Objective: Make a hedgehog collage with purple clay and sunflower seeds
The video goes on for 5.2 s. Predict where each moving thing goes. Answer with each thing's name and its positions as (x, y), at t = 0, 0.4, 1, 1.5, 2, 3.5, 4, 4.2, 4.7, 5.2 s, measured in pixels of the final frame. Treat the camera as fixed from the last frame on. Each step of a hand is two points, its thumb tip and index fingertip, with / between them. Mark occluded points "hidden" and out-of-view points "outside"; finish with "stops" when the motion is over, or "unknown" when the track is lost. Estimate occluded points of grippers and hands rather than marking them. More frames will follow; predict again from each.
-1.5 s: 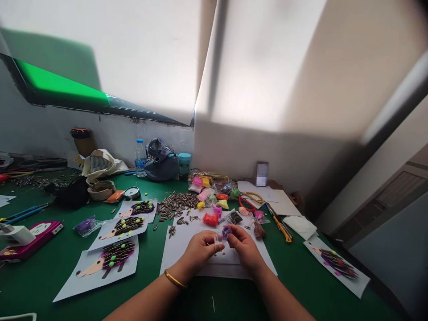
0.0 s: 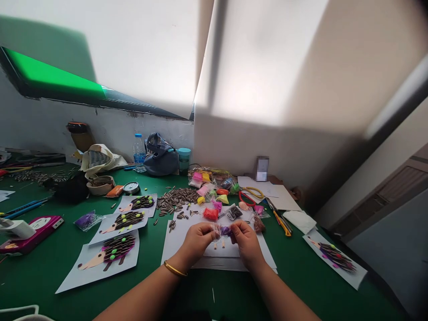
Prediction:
purple clay: (225, 230) (225, 237) (222, 231) (223, 228) (224, 230) (223, 226) (221, 227) (222, 227) (221, 227) (213, 223)
left hand: (222, 232)/(222, 234) (229, 242)/(226, 242) (226, 235)/(226, 237) (221, 229)/(221, 231) (221, 230)/(225, 232) (222, 230)/(223, 223) (222, 229)/(223, 229) (223, 229)/(224, 232) (222, 231)/(225, 226) (216, 221)/(216, 227)
right hand: (232, 224)/(232, 232) (228, 227)/(232, 237) (225, 229)/(230, 234) (231, 224)/(228, 228) (232, 224)/(230, 228) (227, 230)/(231, 224) (225, 231)/(223, 223) (225, 231)/(224, 222) (224, 232)/(225, 230) (232, 224)/(232, 225)

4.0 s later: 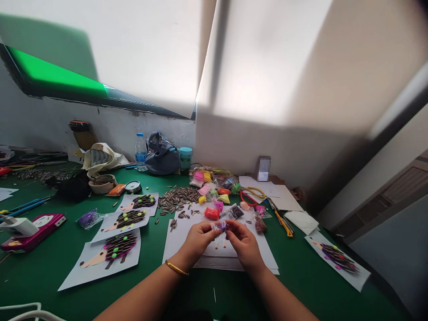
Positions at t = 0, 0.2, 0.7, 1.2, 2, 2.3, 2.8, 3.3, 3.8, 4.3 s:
purple clay: (222, 226) (223, 227) (223, 227) (215, 223) (222, 229) (221, 229) (224, 232) (218, 226) (207, 218) (208, 228)
small clear plastic wrapper: (220, 226) (221, 228) (222, 228) (224, 223) (229, 229) (229, 230) (228, 233) (228, 229) (234, 222) (233, 225)
left hand: (224, 229)/(224, 229) (224, 229)/(225, 232) (224, 231)/(226, 226) (218, 221)/(218, 226) (220, 226)/(224, 230) (220, 227)/(224, 232) (224, 233)/(227, 237) (220, 227)/(221, 228) (213, 219)/(211, 212) (221, 229)/(219, 222)
right hand: (227, 231)/(225, 223) (227, 231)/(226, 222) (225, 232)/(227, 230) (234, 224)/(233, 225) (228, 231)/(229, 231) (229, 233)/(231, 232) (226, 238)/(231, 236) (230, 229)/(230, 230) (235, 224)/(236, 222) (233, 226)/(235, 224)

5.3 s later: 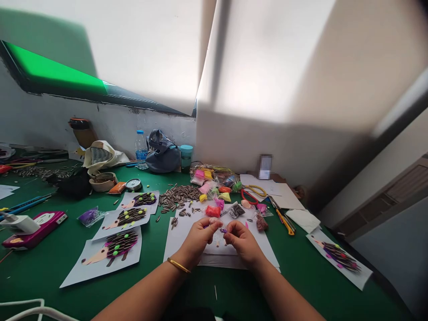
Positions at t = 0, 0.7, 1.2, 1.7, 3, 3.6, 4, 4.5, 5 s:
purple clay: (209, 226) hidden hidden hidden (211, 229) (212, 229) (208, 226) (213, 233) (219, 233)
small clear plastic wrapper: (223, 229) (223, 229) (224, 225) (229, 223) (223, 226) (224, 231) (229, 227) (226, 231) (224, 232)
left hand: (221, 222)/(222, 226) (223, 223)/(226, 226) (224, 227)/(227, 224) (231, 236)/(233, 225) (221, 225)/(222, 225) (225, 227)/(224, 229) (223, 226)/(220, 224) (224, 234)/(226, 227) (226, 235)/(230, 228)
right hand: (223, 235)/(229, 235) (225, 235)/(227, 236) (228, 226)/(230, 231) (226, 229)/(228, 223) (223, 229)/(224, 226) (226, 235)/(225, 231) (229, 231)/(229, 228) (228, 234)/(227, 230) (228, 230)/(227, 232)

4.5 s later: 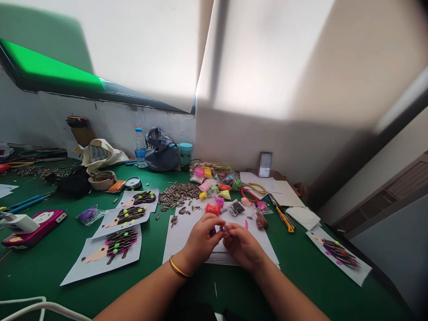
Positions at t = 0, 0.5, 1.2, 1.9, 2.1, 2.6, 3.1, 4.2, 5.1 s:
purple clay: (213, 231) (219, 231) (215, 218) (211, 216) (212, 218) (210, 218) (209, 220) (200, 212) (197, 215)
small clear plastic wrapper: (225, 229) (224, 230) (228, 219) (228, 220) (229, 222) (235, 222) (273, 214) (276, 222) (276, 222)
left hand: (224, 232)/(226, 225) (226, 232)/(230, 226) (218, 222)/(222, 209) (216, 218)/(218, 214) (218, 219)/(219, 215) (217, 219)/(216, 217) (213, 214)/(212, 211) (201, 207)/(201, 201) (200, 206)/(201, 203)
right hand: (228, 231)/(227, 228) (227, 228)/(226, 230) (233, 222)/(226, 217) (231, 224)/(227, 219) (232, 223)/(228, 220) (239, 218)/(237, 226) (276, 217)/(276, 211) (236, 225)/(231, 221) (229, 214)/(221, 209)

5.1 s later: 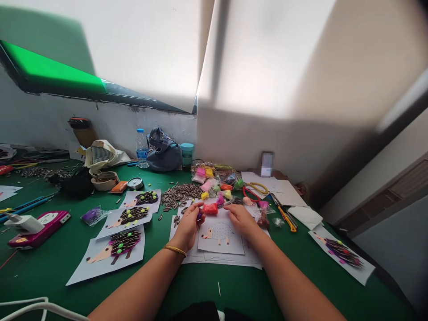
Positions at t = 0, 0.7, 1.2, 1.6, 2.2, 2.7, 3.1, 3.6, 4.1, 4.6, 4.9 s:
purple clay: (199, 215) (198, 218) (218, 232) (220, 231) (222, 228) (230, 214) (224, 216) (224, 222) stops
left hand: (202, 206)/(203, 203) (204, 209)/(204, 205) (224, 226)/(225, 213) (216, 209)/(225, 202) (225, 222)/(220, 215) (213, 202)/(222, 201) (223, 215)/(224, 210) (225, 225)/(227, 217) stops
right hand: (231, 214)/(223, 209) (234, 224)/(230, 222) (226, 230)/(224, 209) (194, 267)/(192, 225) (229, 227)/(226, 212) (233, 216)/(228, 208) (223, 222)/(224, 209) (225, 225)/(221, 223) (224, 226)/(221, 227) (226, 226)/(223, 222) (228, 225)/(226, 221)

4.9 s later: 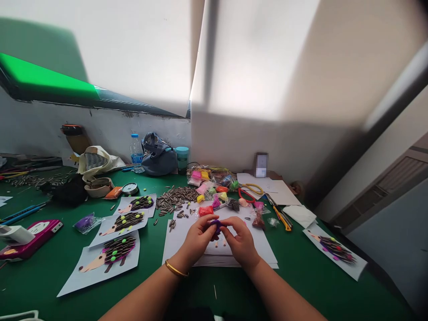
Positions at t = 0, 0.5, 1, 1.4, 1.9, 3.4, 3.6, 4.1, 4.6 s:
left hand: (220, 226)/(219, 218) (217, 222)/(217, 224) (218, 223)/(219, 223) (225, 235)/(225, 228) (219, 223)/(219, 224) (216, 220)/(219, 217) (220, 224)/(222, 230) (220, 225)/(219, 223) (219, 227)/(222, 217)
right hand: (223, 228)/(221, 223) (220, 230)/(218, 226) (222, 229)/(219, 223) (219, 230)/(224, 224) (220, 231)/(216, 221) (221, 230)/(218, 225) (218, 235)/(216, 224) (221, 229)/(218, 220) (225, 227)/(217, 223)

